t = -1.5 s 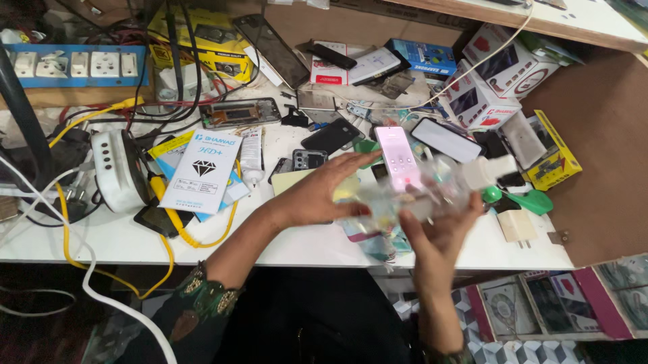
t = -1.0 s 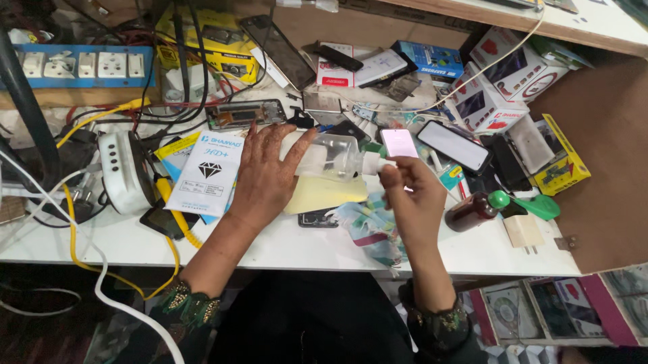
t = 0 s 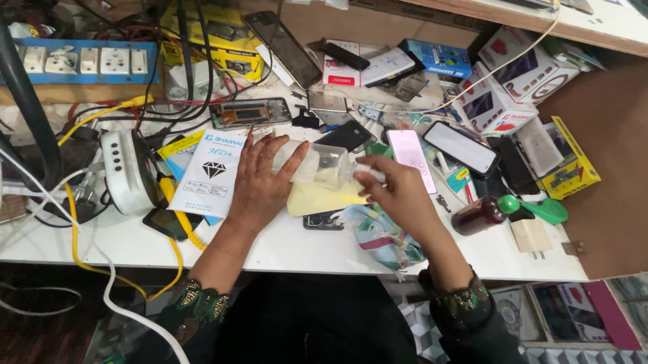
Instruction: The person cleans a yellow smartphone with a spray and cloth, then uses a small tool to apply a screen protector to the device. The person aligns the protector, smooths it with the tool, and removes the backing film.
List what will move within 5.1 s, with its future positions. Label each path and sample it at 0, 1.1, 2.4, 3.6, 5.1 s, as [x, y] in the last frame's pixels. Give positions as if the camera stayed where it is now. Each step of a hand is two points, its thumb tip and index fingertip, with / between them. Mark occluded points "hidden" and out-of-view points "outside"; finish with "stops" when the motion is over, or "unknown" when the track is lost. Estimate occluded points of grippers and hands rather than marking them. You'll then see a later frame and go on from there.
clear plastic spray bottle: [309, 164] [274, 151] [279, 152] [281, 153] [291, 159]
white spray pump cap with tube: [367, 176] [481, 207] [472, 218] [496, 216] [348, 169]
left hand: [287, 176]/[306, 144] [257, 166]/[266, 129] [262, 168]/[270, 131] [267, 168]/[275, 131] [282, 179]/[290, 138]
right hand: [360, 182]/[359, 166] [467, 216]/[477, 194] [456, 221]/[465, 204] [483, 223]/[498, 201] [351, 162]/[361, 146]

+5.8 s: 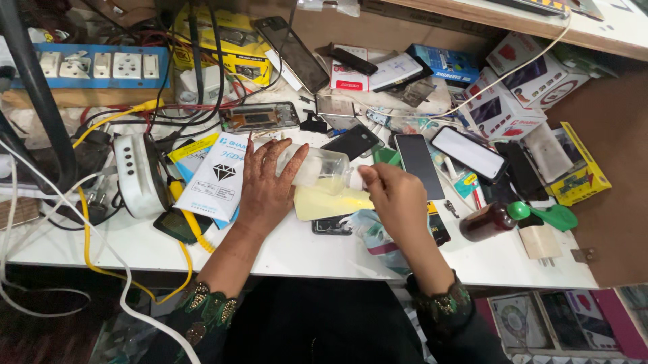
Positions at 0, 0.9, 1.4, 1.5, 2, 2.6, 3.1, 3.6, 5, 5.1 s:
clear plastic spray bottle: [307, 167] [312, 158] [401, 157] [494, 162] [644, 247] [629, 236] [596, 237] stops
white spray pump cap with tube: [358, 179] [363, 153] [496, 138] [621, 153] hidden hidden hidden hidden hidden hidden
blue-green checked cloth: [383, 240] [383, 240] [383, 240] [383, 240] [383, 240] [383, 240] [383, 240] [399, 228] [379, 234] [376, 233]
left hand: [289, 182]/[307, 145] [299, 182]/[294, 139] [303, 178]/[285, 151] [294, 168]/[285, 162] [291, 178]/[288, 183] [295, 180]/[295, 170] [315, 201]/[309, 178] [318, 204]/[311, 177] [321, 225]/[313, 176] [321, 226]/[313, 174]
right hand: [361, 168]/[366, 170] [347, 173]/[368, 143] [384, 174]/[423, 140] [481, 176]/[550, 147] [622, 245]/outside [607, 248]/outside [398, 211]/[400, 197] [416, 213]/[410, 206] [367, 212]/[354, 195] [369, 214]/[349, 196]

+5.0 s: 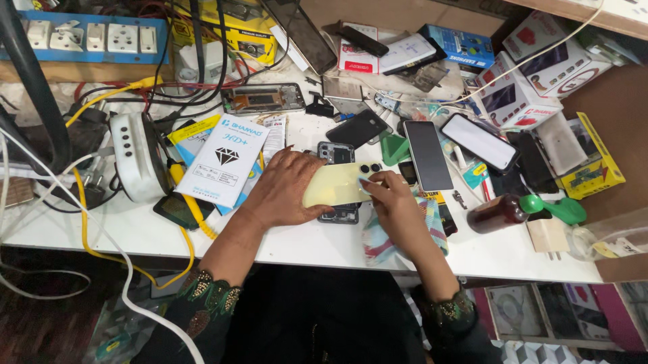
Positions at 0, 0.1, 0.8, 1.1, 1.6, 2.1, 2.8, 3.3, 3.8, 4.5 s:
yellow smartphone: [341, 184] [340, 184] [340, 183] [339, 182] [339, 183] [342, 181] [336, 182] [343, 182] [352, 173] [377, 184]
blue-green checked cloth: [399, 229] [397, 228] [396, 220] [395, 218] [399, 222] [406, 219] [400, 215] [392, 216] [383, 208] [410, 205]
left hand: [327, 211]/[320, 161] [327, 212]/[321, 158] [328, 212]/[321, 165] [327, 212]/[321, 165] [327, 211]/[322, 165] [327, 210]/[322, 163] [327, 212]/[322, 163] [329, 210]/[320, 156] [337, 203]/[327, 146] [372, 158]/[392, 169]
right hand: [375, 199]/[362, 182] [377, 202]/[357, 182] [381, 199]/[354, 180] [380, 199]/[354, 182] [372, 201]/[352, 179] [361, 206]/[343, 185] [349, 191]/[330, 171] [404, 192]/[402, 178] [395, 174]/[387, 166] [419, 155]/[415, 153]

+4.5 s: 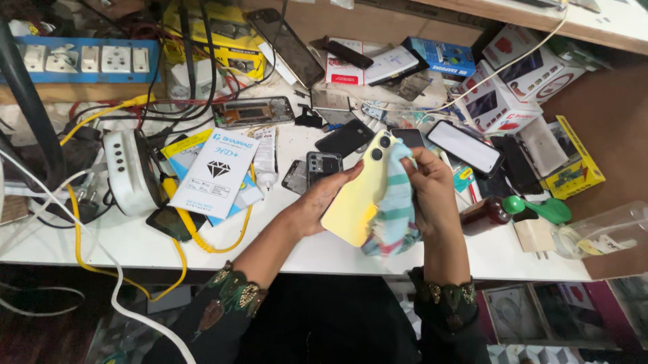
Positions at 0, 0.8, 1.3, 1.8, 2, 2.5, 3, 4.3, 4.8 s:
yellow smartphone: [364, 189] [342, 170] [341, 178] stops
blue-green checked cloth: [393, 207] [376, 213] [394, 218] [397, 219] [397, 220] [398, 221] [398, 220] [398, 222] [389, 222]
left hand: [359, 163]/[380, 173] [319, 150]/[357, 152] [324, 152]/[359, 159] [329, 155]/[361, 162] [329, 156]/[363, 165] [330, 154]/[362, 164] [330, 155]/[365, 167] [325, 158]/[359, 165] [327, 157]/[354, 163]
right hand: [405, 159]/[401, 157] [389, 193]/[390, 180] [359, 200]/[345, 171] [358, 201]/[345, 172] [352, 203]/[336, 179] [357, 202]/[346, 174] [348, 204]/[338, 177] [355, 207]/[347, 179] [376, 204]/[363, 175]

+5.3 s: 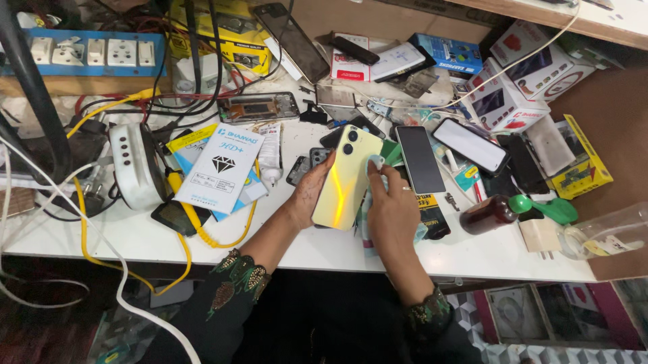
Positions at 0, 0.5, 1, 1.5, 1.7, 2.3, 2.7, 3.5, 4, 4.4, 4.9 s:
blue-green checked cloth: [385, 216] [396, 212] [391, 210] [374, 214] [373, 212] [371, 213] [370, 214] [374, 215] stops
left hand: [331, 152]/[359, 159] [331, 149]/[365, 157] [328, 149]/[362, 153] [335, 151]/[359, 161] [337, 151]/[360, 160] [337, 154]/[359, 160] [339, 157]/[359, 162] [333, 151]/[358, 158] [343, 156]/[361, 165] [353, 167]/[357, 165] [361, 181]/[365, 177]
right hand: [382, 194]/[371, 164] [370, 206]/[359, 177] [357, 216]/[354, 190] [382, 171]/[394, 163] [382, 172]/[388, 154] [378, 172]/[390, 155] [381, 172]/[388, 158] [367, 172]/[387, 148] [367, 170]/[382, 147] [365, 169]/[380, 147] [358, 176]/[387, 147]

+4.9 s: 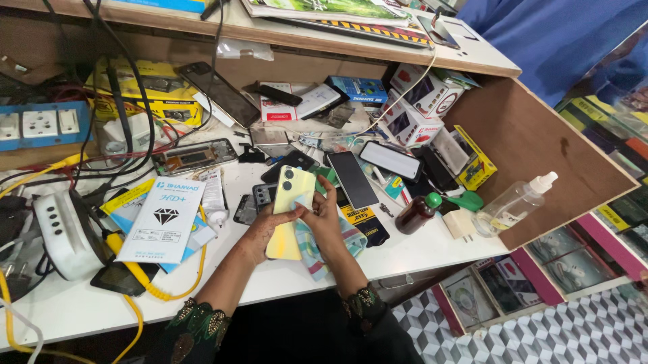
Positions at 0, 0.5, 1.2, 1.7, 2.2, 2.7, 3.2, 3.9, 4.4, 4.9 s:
left hand: [300, 210]/[304, 206] [293, 201]/[302, 201] [294, 199]/[300, 201] [293, 200]/[301, 197] [295, 200]/[302, 199] [294, 196]/[303, 200] [271, 185]/[303, 194] [272, 188]/[301, 198] [262, 185]/[302, 189] [265, 186]/[299, 192]
right hand: [296, 206]/[318, 177] [300, 202]/[319, 177] [300, 203]/[317, 177] [300, 204]/[318, 178] [298, 204]/[317, 176] [309, 199]/[325, 171] [301, 206]/[323, 174] [299, 206]/[320, 171] [289, 207]/[338, 172] [277, 217]/[328, 164]

